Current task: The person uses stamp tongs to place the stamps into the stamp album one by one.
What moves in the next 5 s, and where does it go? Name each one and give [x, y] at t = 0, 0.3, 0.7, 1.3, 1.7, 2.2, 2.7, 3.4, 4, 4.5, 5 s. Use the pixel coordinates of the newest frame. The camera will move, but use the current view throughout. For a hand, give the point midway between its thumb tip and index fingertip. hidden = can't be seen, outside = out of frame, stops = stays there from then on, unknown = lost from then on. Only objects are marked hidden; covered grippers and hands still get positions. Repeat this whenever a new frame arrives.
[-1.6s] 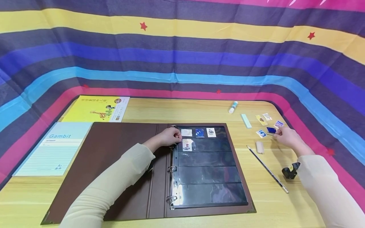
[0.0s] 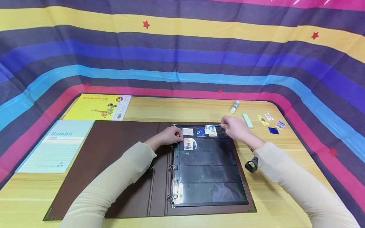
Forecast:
metal stamp tongs: [219, 125] [208, 128] [206, 136] [205, 136] [205, 137] [236, 123] [278, 132] [279, 135] [279, 138] [277, 127] [239, 125]
light blue and white stamp: [210, 129] [200, 132] [199, 141] [200, 142] stops
dark blue stamp: [273, 130] [273, 130] [273, 130] [273, 130] [273, 130] [273, 130] [273, 130] [272, 135] [270, 138] [266, 129] [228, 127]
right hand: [224, 126] [213, 128] [210, 136] [208, 135] [208, 136] [239, 125] [282, 135] unknown

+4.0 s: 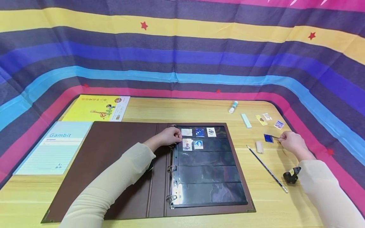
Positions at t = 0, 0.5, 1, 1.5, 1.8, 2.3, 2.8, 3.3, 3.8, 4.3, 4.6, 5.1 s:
metal stamp tongs: [277, 137] [275, 127] [237, 125] [216, 129] [216, 135] [217, 136] [215, 137] [216, 137] [234, 123] [283, 125] [281, 129] [277, 130]
dark blue stamp: [269, 138] [265, 128] [227, 127] [207, 133] [208, 138] [209, 142] [210, 143] stops
right hand: [283, 141] [281, 130] [241, 126] [220, 131] [221, 136] [222, 136] [219, 135] [219, 137] [240, 124] [286, 129] [288, 134] [281, 134]

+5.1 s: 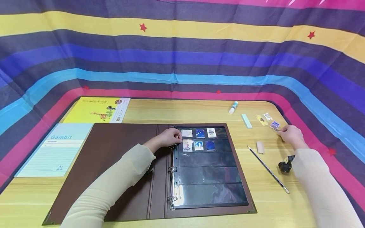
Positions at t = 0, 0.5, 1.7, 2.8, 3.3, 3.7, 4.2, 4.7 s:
metal stamp tongs: [277, 130] [276, 130] [256, 120] [228, 136] [227, 135] [228, 138] [232, 132] [251, 128]
purple and white patterned stamp: [275, 125] [267, 130] [245, 123] [221, 142] [222, 144] stops
left hand: [180, 142] [180, 142] [180, 142] [180, 142] [180, 142] [180, 141] [180, 139] [182, 155]
right hand: [281, 134] [279, 134] [262, 121] [232, 137] [231, 135] [231, 137] [236, 133] [255, 129]

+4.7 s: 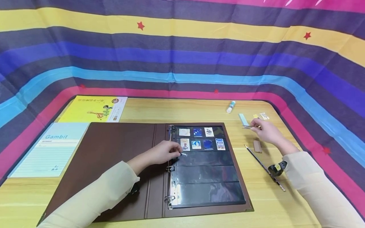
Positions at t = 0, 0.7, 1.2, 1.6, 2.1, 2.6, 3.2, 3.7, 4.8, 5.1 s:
metal stamp tongs: [249, 127] [266, 124] [262, 130] [262, 126] [263, 125] [270, 127] [272, 129] [256, 120] [201, 148] [200, 146]
yellow stamp: [256, 117] [256, 117] [257, 125] [256, 128] [259, 129] [262, 133] [262, 134] [242, 126] [190, 154] [190, 155]
right hand: [253, 128] [270, 126] [268, 134] [267, 127] [267, 128] [275, 130] [279, 129] [261, 120] [205, 148] [203, 146]

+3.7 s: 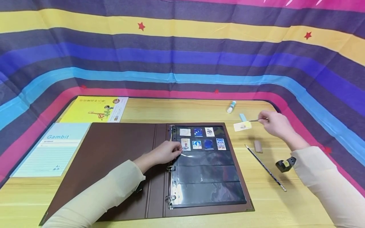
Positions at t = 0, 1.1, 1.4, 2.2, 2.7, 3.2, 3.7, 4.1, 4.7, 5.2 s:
metal stamp tongs: [256, 120] [201, 148] [200, 146] [196, 150] [200, 144] [251, 117] [269, 120] [268, 121] [262, 127] [264, 125]
yellow stamp: [242, 126] [191, 154] [190, 155] [189, 158] stops
white illustrated stamp: [265, 116] [265, 116] [265, 116] [265, 116] [265, 116] [265, 116] [265, 116] [265, 117] [256, 126] [256, 127]
right hand: [261, 120] [205, 148] [203, 146] [198, 149] [203, 144] [254, 118] [275, 123] [273, 123] [267, 128] [270, 127]

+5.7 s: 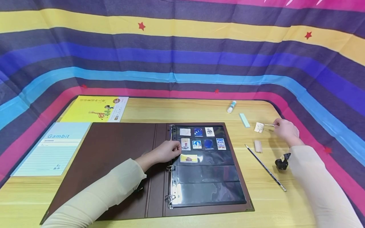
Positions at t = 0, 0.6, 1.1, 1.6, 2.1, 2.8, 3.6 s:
metal stamp tongs: [270, 125] [232, 123] [210, 140] [212, 149] [213, 149] [212, 149] [265, 136]
white illustrated stamp: [259, 127] [222, 129] [202, 147] [204, 156] [205, 157] stops
right hand: [277, 126] [238, 124] [215, 140] [217, 148] [218, 147] [216, 147] [271, 140]

